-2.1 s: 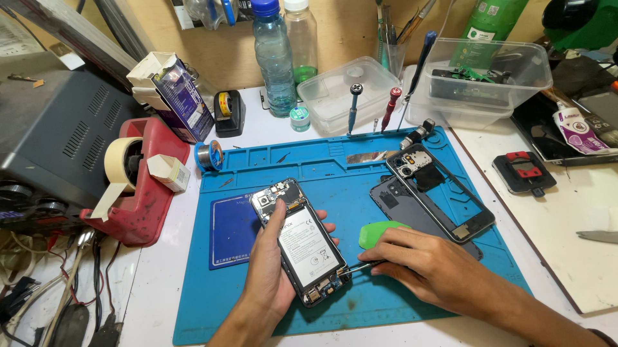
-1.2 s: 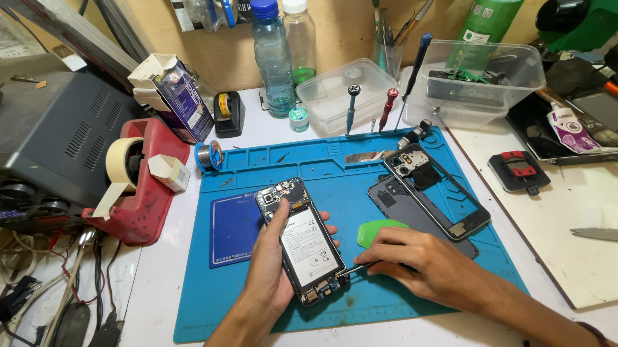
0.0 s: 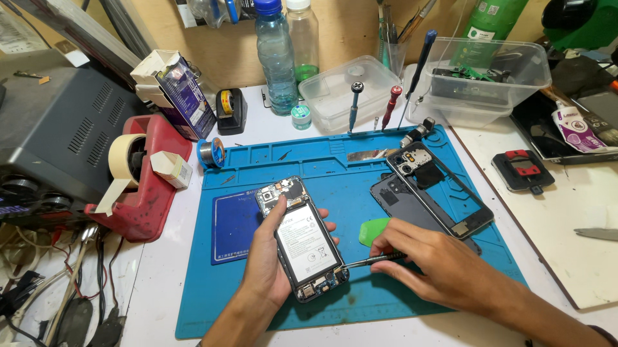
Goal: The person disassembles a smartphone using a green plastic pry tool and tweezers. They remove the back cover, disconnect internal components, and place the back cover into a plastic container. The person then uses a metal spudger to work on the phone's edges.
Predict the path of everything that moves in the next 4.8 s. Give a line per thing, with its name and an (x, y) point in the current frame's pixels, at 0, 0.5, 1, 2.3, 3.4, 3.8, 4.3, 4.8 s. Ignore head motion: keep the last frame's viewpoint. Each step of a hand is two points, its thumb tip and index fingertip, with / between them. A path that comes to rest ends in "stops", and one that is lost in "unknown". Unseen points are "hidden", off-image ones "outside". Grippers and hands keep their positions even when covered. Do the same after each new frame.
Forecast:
opened smartphone with exposed battery: (301, 239) (302, 240) (301, 239) (305, 240) (342, 275) (353, 276) (358, 277) (358, 277)
metal tweezers: (380, 258) (381, 259) (380, 258) (376, 258) (390, 227) (383, 240) (367, 250) (364, 249)
left hand: (287, 195)/(322, 209) (287, 195)/(323, 208) (284, 196)/(321, 208) (287, 197)/(327, 211) (311, 210)/(376, 237) (319, 218)/(375, 233) (320, 222)/(373, 226) (318, 223)/(372, 225)
right hand: (375, 268)/(377, 257) (376, 270)/(375, 258) (372, 268)/(373, 259) (379, 267)/(367, 252) (398, 232)/(383, 226) (378, 257)/(369, 229) (372, 263)/(360, 241) (370, 263)/(360, 239)

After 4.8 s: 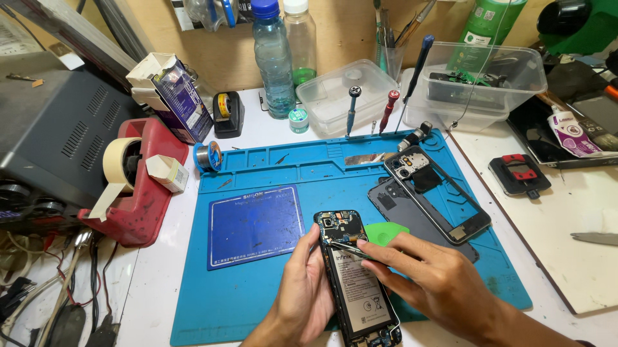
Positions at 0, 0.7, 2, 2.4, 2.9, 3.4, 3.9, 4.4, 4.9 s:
opened smartphone with exposed battery: (356, 280) (356, 279) (338, 263) (349, 249) (347, 248) (344, 247) (345, 246) (353, 258) (354, 263)
metal tweezers: (363, 253) (358, 256) (353, 270) (354, 272) (359, 273) (353, 273) (422, 236) (444, 174) (459, 163)
left hand: (317, 226)/(370, 228) (312, 226)/(365, 225) (265, 224)/(335, 218) (308, 255)/(318, 208) (306, 255)/(316, 209) (301, 253)/(312, 213) (297, 246)/(309, 217) (294, 229)/(329, 222) (296, 226)/(331, 226)
right hand: (369, 267)/(358, 243) (366, 271)/(355, 246) (361, 287)/(352, 259) (362, 287)/(353, 260) (370, 288)/(358, 264) (366, 285)/(357, 267) (404, 239)/(395, 210) (441, 183)/(438, 165) (460, 172)/(468, 175)

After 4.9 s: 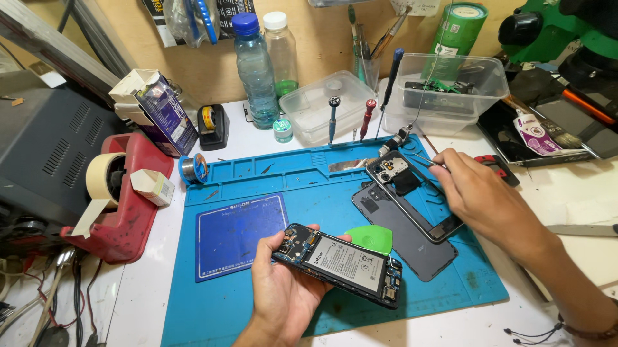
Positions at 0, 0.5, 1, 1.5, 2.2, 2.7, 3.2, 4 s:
opened smartphone with exposed battery: (339, 264) (317, 286) (310, 269) (313, 267) (313, 273) stops
metal tweezers: (433, 164) (432, 183) (431, 191) (423, 192) (425, 190) (426, 194) (425, 192) (414, 172)
black phone midframe: (415, 196) (413, 196) (413, 196) (411, 192) (413, 191) (411, 195) (411, 197) (383, 181)
shallow clear plastic container: (329, 105) (329, 105) (329, 105) (329, 105) (330, 99) (322, 73) (266, 166) (252, 190)
left hand: (282, 231)/(315, 229) (312, 239)/(331, 238) (313, 227)/(291, 231) (303, 223)/(283, 228) (300, 125)/(301, 130) (300, 95)/(299, 110) (226, 207)/(222, 215) (227, 238)/(222, 232)
right hand: (434, 173)/(441, 175) (395, 208)/(433, 174) (394, 213)/(433, 174) (397, 213)/(429, 174) (400, 210)/(428, 178) (399, 212)/(427, 173) (402, 212)/(429, 173) (388, 209)/(398, 155)

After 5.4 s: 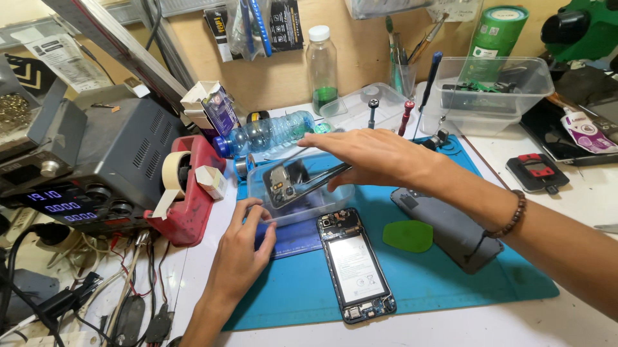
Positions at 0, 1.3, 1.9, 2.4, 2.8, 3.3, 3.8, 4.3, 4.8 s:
opened smartphone with exposed battery: (354, 266) (354, 266) (358, 265) (342, 279) (332, 292) (336, 299) (336, 300) (338, 302) (341, 308)
metal tweezers: (328, 175) (404, 240) (394, 242) (387, 253) (410, 244) (390, 243) (390, 244) (390, 246) (393, 249)
black phone midframe: (309, 178) (284, 185) stops
shallow clear plastic container: (300, 187) (276, 184) stops
small black camera module: (326, 223) (326, 223) (326, 223) (326, 223) (326, 223) (326, 223) (326, 223) (326, 223) (361, 244)
left hand: (272, 227)/(270, 222) (326, 259)/(325, 251) (318, 254)/(319, 243) (337, 251)/(347, 247) (343, 274)/(360, 273) (350, 283)/(357, 279) (351, 285)/(358, 282) (352, 287)/(360, 282) (355, 293)/(365, 291)
right hand: (333, 190)/(302, 140) (381, 259)/(373, 252) (369, 256)/(374, 253) (363, 270)/(366, 265) (396, 253)/(398, 245) (393, 253)/(374, 240) (389, 254)/(372, 243) (391, 255)/(375, 245) (391, 259)/(377, 258)

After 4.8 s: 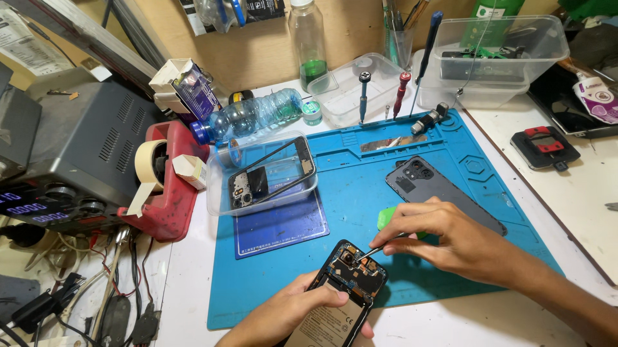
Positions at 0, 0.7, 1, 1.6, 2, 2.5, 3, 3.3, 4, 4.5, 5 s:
opened smartphone with exposed battery: (334, 306) (331, 304) (324, 297) (320, 288) (320, 291) (321, 292) (319, 288) (316, 285) (317, 286) (323, 292) (322, 291)
metal tweezers: (389, 243) (355, 182) (315, 153) (392, 234) (371, 244) (371, 245) (392, 242) (398, 244) (380, 248) (384, 256) (386, 255)
small black camera module: (349, 256) (309, 202) hidden hidden hidden hidden hidden hidden hidden hidden hidden
left hand: (348, 292)/(359, 287) (346, 289)/(365, 289) (335, 281)/(349, 279) (325, 274)/(357, 297) (327, 278)/(355, 277) (328, 279)/(350, 263) (322, 275)/(359, 301) (318, 273)/(350, 271) (320, 264)/(355, 282) (329, 271)/(345, 260) (329, 267)/(343, 256)
right hand: (387, 254)/(372, 252) (349, 192)/(340, 189) (324, 152)/(310, 153) (383, 247)/(372, 232) (379, 259)/(362, 237) (380, 258)/(363, 237) (389, 245)/(375, 246) (390, 252)/(381, 248) (386, 259)/(368, 245) (388, 260)/(374, 260) (391, 265)/(373, 250)

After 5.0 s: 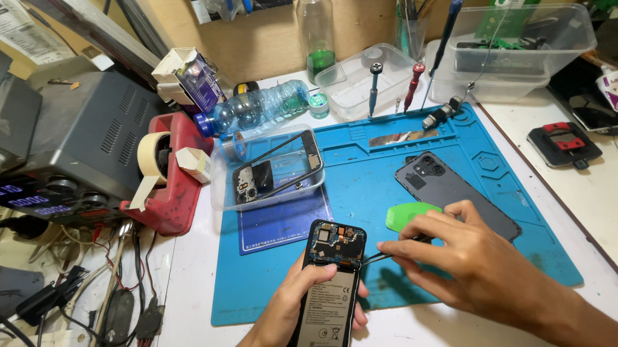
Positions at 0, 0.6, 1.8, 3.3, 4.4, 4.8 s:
metal tweezers: (394, 253) (396, 254) (322, 140) (404, 234) (402, 232) (399, 230)
thin white antenna cable: (355, 297) (355, 300) (269, 155) (276, 177) stops
left hand: (334, 265)/(348, 253) (330, 266)/(364, 270) (321, 261)/(356, 284) (322, 279)/(360, 260) (319, 273)/(359, 266) (317, 272)/(361, 269)
right hand: (399, 264)/(381, 248) (393, 260)/(380, 259) (305, 148)/(300, 135) (413, 244)/(395, 229) (408, 243)/(386, 231) (401, 236)/(386, 228)

